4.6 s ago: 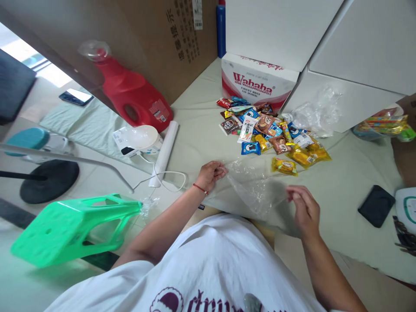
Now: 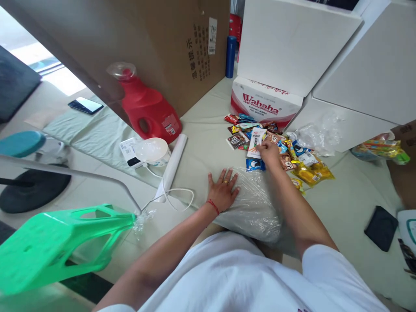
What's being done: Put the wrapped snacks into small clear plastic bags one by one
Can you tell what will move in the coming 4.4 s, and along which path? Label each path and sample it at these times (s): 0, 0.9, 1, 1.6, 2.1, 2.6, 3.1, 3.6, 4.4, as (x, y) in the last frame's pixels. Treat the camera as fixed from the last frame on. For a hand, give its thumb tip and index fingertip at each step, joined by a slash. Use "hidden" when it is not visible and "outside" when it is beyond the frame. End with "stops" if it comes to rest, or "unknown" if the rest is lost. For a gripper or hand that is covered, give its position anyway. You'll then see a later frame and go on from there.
clear plastic wrap: (254, 204) (254, 204) (254, 204) (254, 204) (254, 204) (244, 212) (246, 195) (243, 188) (235, 188)
white snack packet: (256, 143) (247, 197) (247, 197) (247, 197) (247, 197) (247, 197) hidden hidden hidden
mint green snack packet: hidden hidden hidden (254, 180) (238, 193) (245, 193) (245, 192) (244, 189) (242, 190)
left hand: (239, 189)/(238, 175) (227, 183)/(232, 172) (228, 183)/(232, 172) (228, 182)/(232, 172) (228, 182)/(232, 172) (224, 228)/(232, 206) (221, 208)/(223, 201) (221, 188)/(223, 188) (221, 178)/(220, 179)
right hand: (259, 148)/(260, 148) (260, 176)/(257, 174) (259, 142)/(259, 137) (251, 169)/(252, 175) (240, 204)/(236, 188) (259, 232)/(253, 227) (267, 189)/(266, 195) (262, 173)/(260, 174) (235, 196)/(229, 185)

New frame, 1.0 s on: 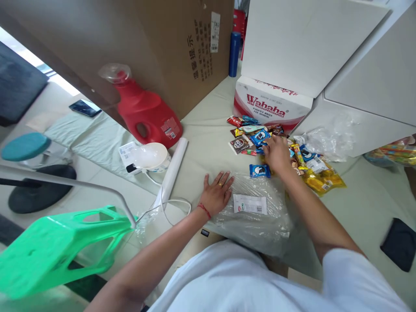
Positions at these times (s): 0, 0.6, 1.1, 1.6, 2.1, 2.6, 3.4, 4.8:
clear plastic wrap: (254, 215) (254, 215) (254, 215) (247, 223) (250, 204) (246, 197) (238, 196) (248, 199)
mint green snack packet: hidden (259, 188) (242, 201) (249, 202) (249, 201) (248, 198) (245, 198) (256, 204)
left hand: (230, 190)/(235, 178) (231, 189)/(235, 178) (231, 189)/(236, 178) (226, 239)/(235, 216) (224, 218)/(226, 209) (223, 196)/(225, 195) (223, 185)/(223, 185) (250, 199)/(256, 196)
right hand: (265, 147)/(264, 141) (256, 177)/(257, 184) (243, 213)/(240, 196) (264, 245)/(257, 238) (273, 199)/(271, 204) (268, 181)/(265, 181) (238, 205)/(232, 193) (257, 195)/(255, 198)

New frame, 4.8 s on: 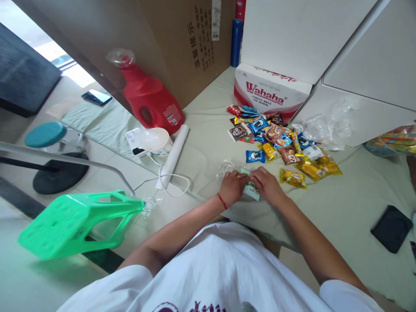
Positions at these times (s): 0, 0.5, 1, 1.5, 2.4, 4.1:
clear plastic wrap: (243, 182) (247, 184) (238, 183) (240, 182) (256, 192) (378, 157)
mint green snack packet: (250, 186) (252, 186) (241, 186) (243, 182) (253, 191) hidden
left hand: (245, 183)/(251, 180) (244, 182)/(247, 179) (237, 185)/(241, 190) (231, 176)/(230, 177) (251, 186)/(242, 181) (217, 179)/(218, 178)
right hand: (251, 177)/(249, 180) (250, 170)/(251, 170) (245, 189)/(237, 179) (238, 199)/(235, 183) (271, 191)/(268, 191) (394, 157)/(391, 157)

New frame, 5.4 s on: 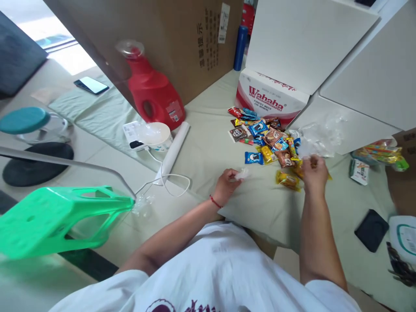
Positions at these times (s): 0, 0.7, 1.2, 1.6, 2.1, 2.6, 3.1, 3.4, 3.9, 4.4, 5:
clear plastic wrap: (241, 175) (239, 178) (245, 186) (248, 187) (251, 190) (256, 190) (252, 187) (257, 188) (253, 191) (242, 196) (255, 204)
crumpled clear plastic piece: (307, 152) (279, 174) (283, 148) stops
left hand: (242, 180)/(238, 179) (240, 180)/(238, 180) (245, 185)/(244, 186) (249, 191)/(245, 189) (248, 186)/(245, 188) (243, 182)/(238, 184) (243, 175)/(237, 178) (254, 192)/(247, 186) (231, 172)/(229, 175) (230, 165)/(230, 175) (242, 187)/(233, 173)
right hand: (305, 158)/(308, 162) (286, 176)/(287, 172) (248, 189)/(247, 188) (252, 190)/(251, 190) (255, 188)/(255, 188) (278, 196)/(275, 194) (265, 194)/(261, 191) (257, 193)/(255, 193) (283, 199)/(282, 201) (258, 199)/(255, 197) (273, 192)/(273, 194)

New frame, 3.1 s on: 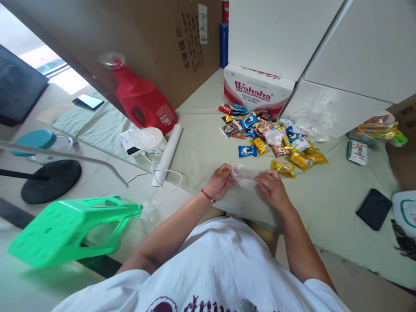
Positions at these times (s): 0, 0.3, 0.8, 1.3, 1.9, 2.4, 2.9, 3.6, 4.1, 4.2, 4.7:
clear plastic wrap: (245, 177) (250, 177) (246, 181) (236, 187) (249, 192) (257, 188) (253, 185) (248, 182) (255, 184) (250, 187) (240, 180)
left hand: (233, 166)/(230, 170) (247, 181)/(241, 177) (224, 166)/(223, 168) (220, 158)/(222, 168) (235, 178)/(227, 166) (243, 180)/(238, 180) unknown
right hand: (258, 182)/(255, 180) (251, 183)/(250, 183) (275, 184)/(276, 187) (251, 187)/(250, 186) (263, 178)/(266, 181) (268, 176)/(265, 179) (297, 173)/(286, 181) (272, 180)/(275, 182) (282, 177)/(283, 177) (256, 164)/(257, 162) (238, 143)/(236, 145)

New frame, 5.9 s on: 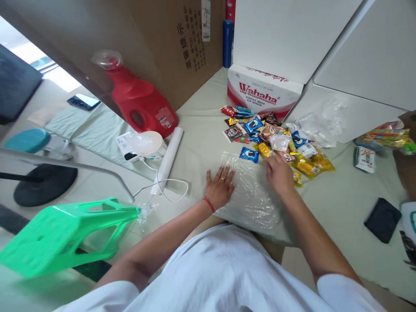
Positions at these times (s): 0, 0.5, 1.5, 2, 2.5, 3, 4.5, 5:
clear plastic wrap: (250, 195) (250, 195) (250, 195) (250, 195) (250, 195) (250, 195) (245, 179) (239, 180)
blue cookie packet: (249, 155) (262, 156) (244, 184) (243, 184) (243, 184) (242, 182) (245, 186) (244, 191)
blue cookie packet: (253, 125) (253, 125) (253, 125) (253, 129) (242, 182) (244, 179) (248, 184) (244, 187)
left hand: (235, 184)/(236, 171) (234, 184)/(236, 171) (230, 181)/(235, 171) (230, 181)/(235, 171) (230, 181)/(235, 172) (230, 181)/(235, 171) (230, 170)/(236, 166) (238, 185)/(242, 188)
right hand: (265, 167)/(261, 162) (261, 160)/(258, 152) (247, 168)/(243, 163) (255, 129)/(254, 125) (241, 192)/(241, 179) (245, 190)/(247, 176) (253, 166)/(254, 165) (246, 188)/(238, 179)

